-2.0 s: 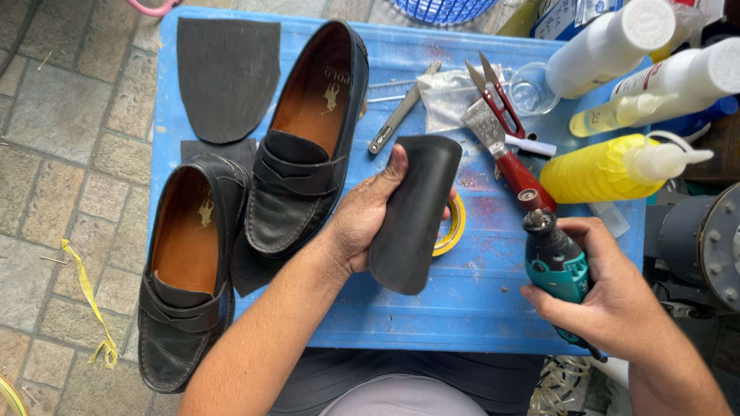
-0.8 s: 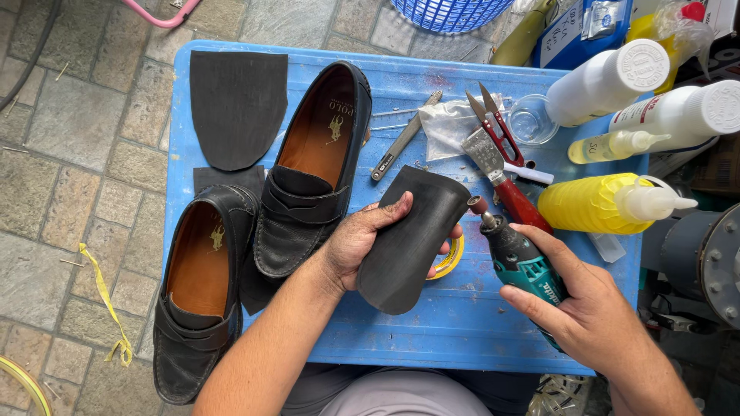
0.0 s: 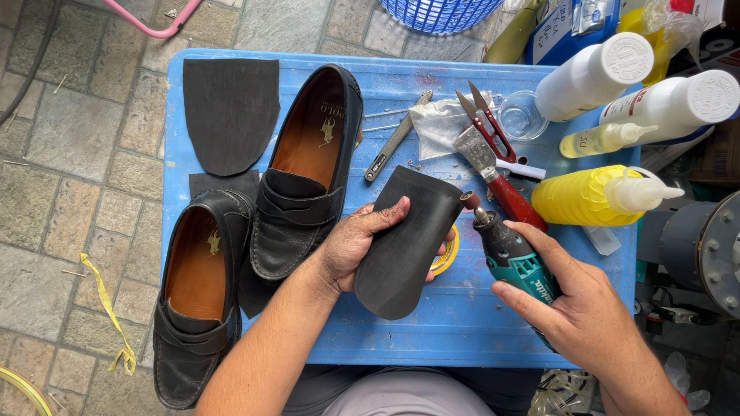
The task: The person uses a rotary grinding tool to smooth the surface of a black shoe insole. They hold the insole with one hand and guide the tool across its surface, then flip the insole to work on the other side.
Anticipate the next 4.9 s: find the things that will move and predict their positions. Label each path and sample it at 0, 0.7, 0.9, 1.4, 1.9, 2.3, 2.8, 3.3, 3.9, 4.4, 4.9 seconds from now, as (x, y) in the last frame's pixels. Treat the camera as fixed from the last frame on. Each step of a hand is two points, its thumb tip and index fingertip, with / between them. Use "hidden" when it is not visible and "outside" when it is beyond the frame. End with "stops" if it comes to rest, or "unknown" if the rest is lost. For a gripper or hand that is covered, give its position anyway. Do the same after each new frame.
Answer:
black rubber insole piece: (408, 240) (405, 240) (407, 238) (406, 225) (409, 226) (409, 226) (408, 228) (410, 227) (404, 222) stops
teal and black rotary grinding tool: (517, 263) (507, 270) (489, 294) (572, 291) (517, 259) (508, 258) (511, 260) (509, 274) (491, 295) (489, 296) (479, 314)
left hand: (402, 196)/(437, 215) (398, 197)/(433, 207) (402, 192)/(436, 208) (389, 191)/(425, 189) (401, 196)/(442, 192) (394, 185)/(441, 194) (392, 183)/(442, 195) (395, 187)/(440, 197) (392, 187)/(427, 193) (396, 189)/(421, 200) (394, 187)/(420, 199)
right hand: (496, 292)/(508, 225) (490, 303)/(496, 235) (479, 324)/(478, 254) (567, 332)/(542, 236) (498, 290)/(502, 224) (489, 290)/(494, 223) (492, 295)/(498, 228) (491, 303)/(490, 239) (480, 320)/(471, 254) (477, 322)/(471, 257) (476, 336)/(462, 274)

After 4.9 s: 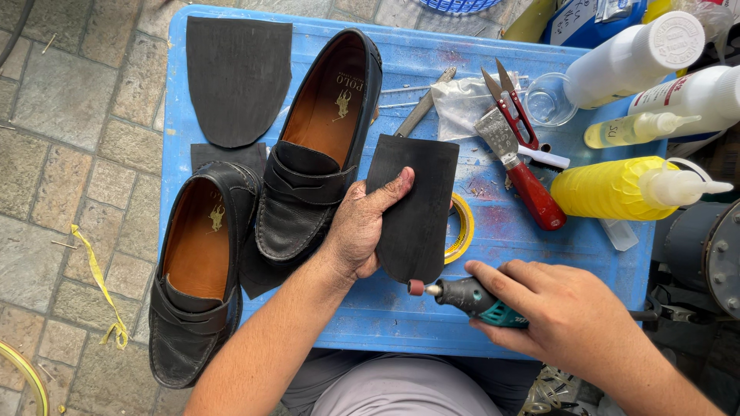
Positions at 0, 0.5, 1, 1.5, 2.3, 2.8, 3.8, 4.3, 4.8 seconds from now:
black rubber insole piece: (414, 208) (418, 213) (428, 221) (427, 224) (426, 223) (424, 223) (427, 224) (422, 221) (420, 221)
teal and black rotary grinding tool: (487, 304) (506, 278) (542, 241) (522, 274) (531, 257) (528, 255) (534, 243) (524, 252) (527, 247)
left hand: (407, 170)/(433, 184) (412, 170)/(443, 184) (431, 192)/(453, 198) (429, 194)/(444, 207) (427, 193)/(433, 202) (428, 193)/(448, 203) (433, 202)/(441, 216) (428, 196)/(443, 208) (428, 194)/(445, 202)
right hand: (481, 326)/(471, 263) (489, 305)/(490, 240) (518, 271)/(540, 202) (503, 301)/(508, 235) (504, 283)/(520, 217) (507, 284)/(518, 214) (513, 270)/(529, 205) (501, 280)/(518, 214) (501, 277)/(519, 210)

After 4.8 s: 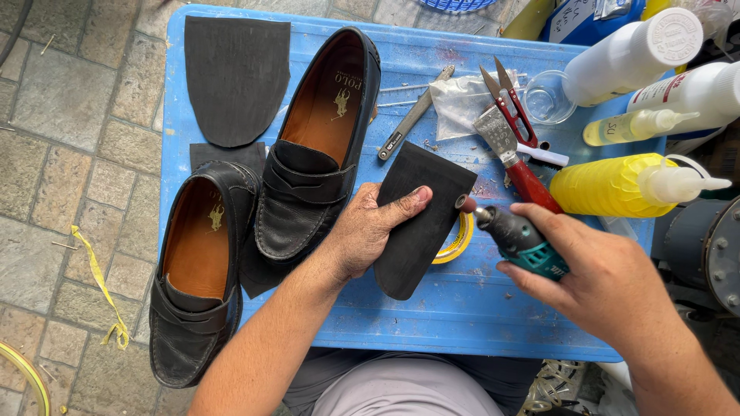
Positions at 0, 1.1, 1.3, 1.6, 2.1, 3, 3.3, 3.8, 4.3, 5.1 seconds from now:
black rubber insole piece: (420, 220) (415, 209) (410, 211) (411, 210) (409, 205) (420, 211) (414, 207) (418, 216) stops
teal and black rotary grinding tool: (526, 245) (484, 294) (504, 268) (483, 301) (482, 309) (549, 269) (537, 255) (538, 252) (509, 237) (492, 267)
left hand: (427, 192)/(444, 201) (420, 184)/(431, 199) (413, 180)/(426, 195) (415, 176)/(425, 189) (413, 175)/(423, 184) (418, 196)/(425, 185) (424, 210)/(416, 175) (421, 213)/(423, 189) (414, 208)/(424, 187) (415, 209)/(424, 189)
right hand: (501, 275)/(519, 208) (473, 315)/(469, 248) (481, 301)/(486, 229) (471, 326)/(464, 254) (472, 336)/(460, 264) (519, 299)/(538, 231) (507, 286)/(532, 223) (511, 282)/(531, 219) (481, 267)/(498, 197) (476, 292)/(472, 224)

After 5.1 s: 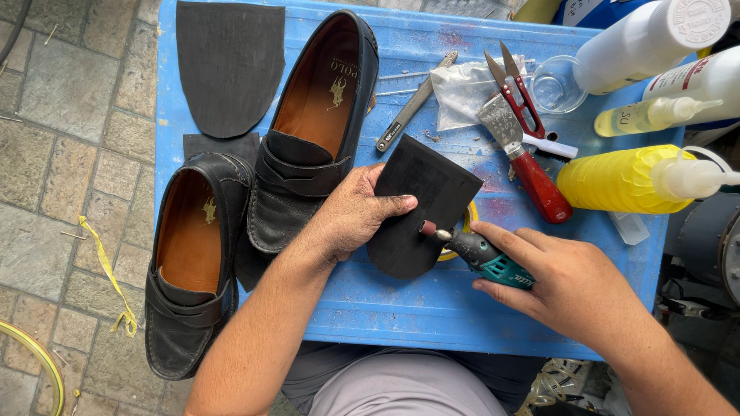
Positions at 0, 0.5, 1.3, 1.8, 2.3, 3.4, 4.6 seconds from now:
black rubber insole piece: (421, 206) (422, 206) (425, 210) (424, 211) (426, 209) (439, 181) (440, 169)
teal and black rotary grinding tool: (495, 262) (494, 263) (513, 254) (498, 264) (511, 257) (537, 253) (513, 239)
left hand: (416, 202)/(426, 181) (415, 201)/(425, 177) (421, 207)/(430, 185) (420, 208)/(429, 187) (419, 206)/(429, 180) (421, 185)/(427, 164) (406, 165)/(434, 170)
right hand: (478, 288)/(475, 218) (478, 288)/(477, 219) (489, 281)/(497, 212) (479, 292)/(481, 221) (491, 287)/(501, 221) (514, 285)/(527, 211) (490, 267)/(512, 205)

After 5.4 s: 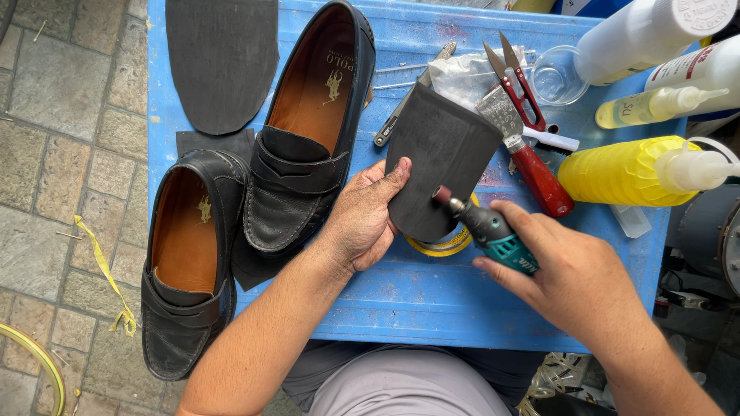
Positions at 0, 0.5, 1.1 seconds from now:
teal and black rotary grinding tool: (501, 240) (493, 248) (484, 266)
right hand: (478, 268)/(496, 205) (473, 275)/(488, 210) (468, 290)/(472, 222)

